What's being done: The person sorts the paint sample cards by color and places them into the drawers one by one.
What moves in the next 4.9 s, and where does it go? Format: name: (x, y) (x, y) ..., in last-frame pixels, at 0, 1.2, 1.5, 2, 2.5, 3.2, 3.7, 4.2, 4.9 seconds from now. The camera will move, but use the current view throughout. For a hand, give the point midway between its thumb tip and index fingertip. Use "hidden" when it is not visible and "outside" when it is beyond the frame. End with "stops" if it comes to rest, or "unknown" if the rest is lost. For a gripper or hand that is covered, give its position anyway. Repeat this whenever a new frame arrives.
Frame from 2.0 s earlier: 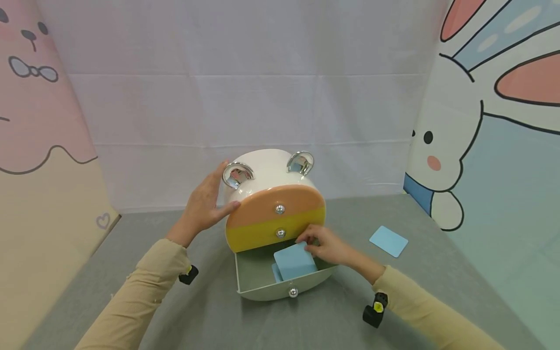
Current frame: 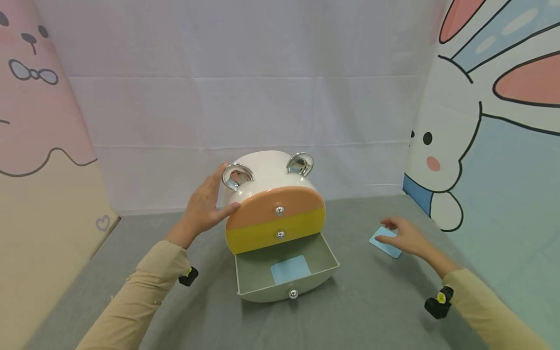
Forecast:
light blue paint sample card: (388, 242) (387, 240) (385, 240) (379, 231) (348, 228) (305, 249) (296, 263) (298, 265) (291, 268)
right hand: (377, 231) (394, 246) (395, 239) (391, 220) (359, 216) (313, 236) (302, 249) (301, 245) (312, 268)

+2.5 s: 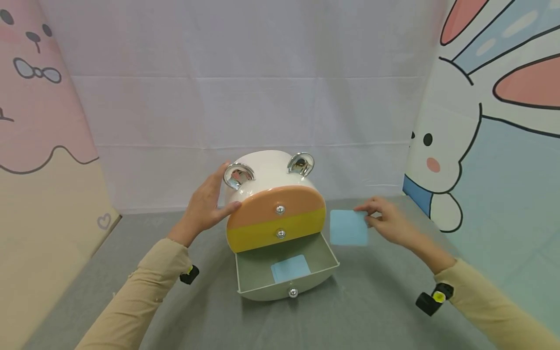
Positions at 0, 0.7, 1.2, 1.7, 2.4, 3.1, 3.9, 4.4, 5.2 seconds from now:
light blue paint sample card: (348, 227) (305, 248) (296, 263) (298, 264) (291, 267) (291, 267) (286, 251) hidden hidden
gray-green drawer with silver knob: (287, 271) (287, 271) (287, 271) (287, 271) (287, 271) (287, 271) (283, 259) (278, 251) hidden
right hand: (359, 216) (313, 235) (302, 248) (301, 244) (312, 268) (292, 294) (286, 271) (282, 257) unknown

